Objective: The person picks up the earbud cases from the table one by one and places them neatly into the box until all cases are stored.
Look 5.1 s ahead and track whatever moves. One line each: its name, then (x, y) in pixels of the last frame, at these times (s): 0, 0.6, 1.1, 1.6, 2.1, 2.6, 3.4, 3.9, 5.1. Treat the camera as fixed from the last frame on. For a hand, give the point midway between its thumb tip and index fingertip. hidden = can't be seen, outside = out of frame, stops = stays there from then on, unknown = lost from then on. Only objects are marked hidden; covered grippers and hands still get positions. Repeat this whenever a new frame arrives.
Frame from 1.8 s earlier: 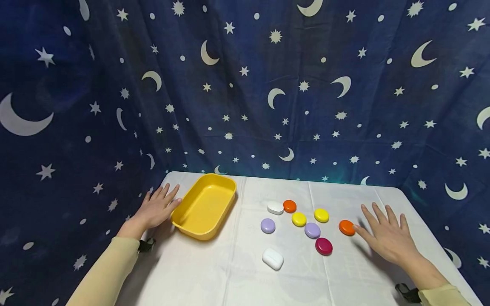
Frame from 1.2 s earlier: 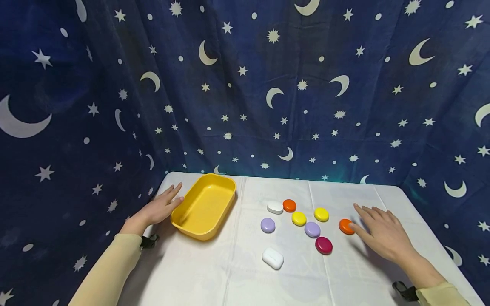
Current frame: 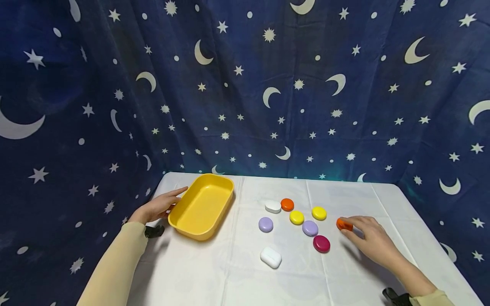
yellow plastic box: (201, 207) (206, 210) (215, 216) (225, 222) stops
round orange earbud case: (344, 224) (344, 224) (344, 224) (344, 224) (344, 224) (344, 224) (344, 224) (344, 220) (263, 201)
left hand: (184, 194) (187, 201) (195, 208) (204, 212) stops
right hand: (344, 227) (351, 222) (354, 221) (352, 224) (347, 226) (347, 226) (347, 225) (344, 221) (264, 203)

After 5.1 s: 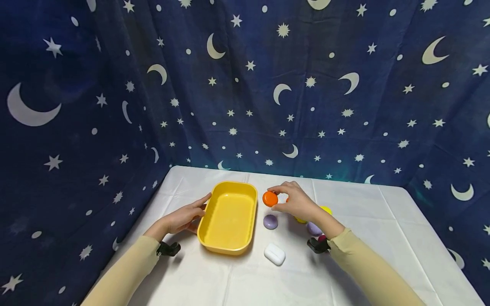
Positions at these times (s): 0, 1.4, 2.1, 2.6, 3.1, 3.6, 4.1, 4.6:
round orange earbud case: (270, 199) (235, 216) stops
right hand: (271, 201) (236, 211) (254, 202) (287, 200) (314, 201) (327, 204) (328, 212) (328, 214)

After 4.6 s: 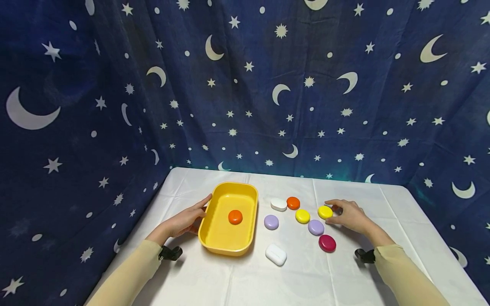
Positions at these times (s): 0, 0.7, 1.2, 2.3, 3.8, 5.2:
round yellow earbud case: (325, 212) (325, 212) (326, 212) (310, 199) (242, 199) (220, 215)
right hand: (328, 214) (327, 215) (327, 215) (313, 200) (242, 201) (240, 201)

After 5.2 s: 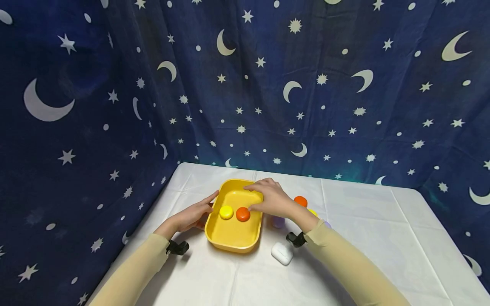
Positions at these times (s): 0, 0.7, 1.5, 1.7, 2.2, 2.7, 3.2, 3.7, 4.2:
round magenta earbud case: (335, 245) (335, 245) (335, 245) (335, 245) (335, 244) (335, 244) (335, 244) (335, 244) (332, 233)
right hand: (248, 199) (298, 205) (332, 236) (335, 242) (337, 248) (336, 249) (336, 249) (337, 249) (333, 235)

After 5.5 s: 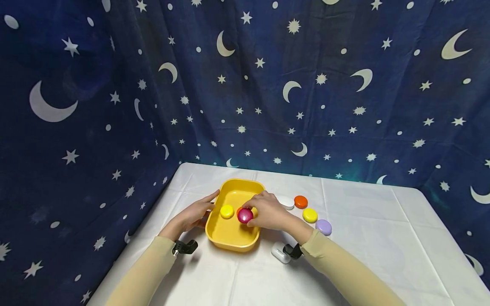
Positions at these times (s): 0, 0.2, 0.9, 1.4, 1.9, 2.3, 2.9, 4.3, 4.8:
round magenta earbud case: (245, 216) (240, 219) (235, 226) stops
right hand: (246, 219) (242, 222) (241, 217) (263, 211) (294, 208) (318, 214) (327, 221) (325, 230) (326, 231)

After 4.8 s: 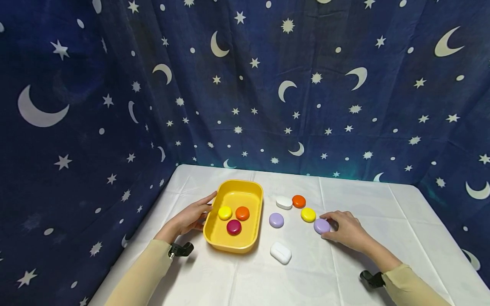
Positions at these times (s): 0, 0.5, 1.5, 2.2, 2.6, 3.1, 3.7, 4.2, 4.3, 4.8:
round lavender earbud case: (322, 226) (314, 215) (255, 206) (247, 215) (248, 226) stops
right hand: (324, 230) (315, 217) (256, 209) (248, 217) (253, 210) (265, 200) (293, 200) (307, 206) (308, 208) (310, 212)

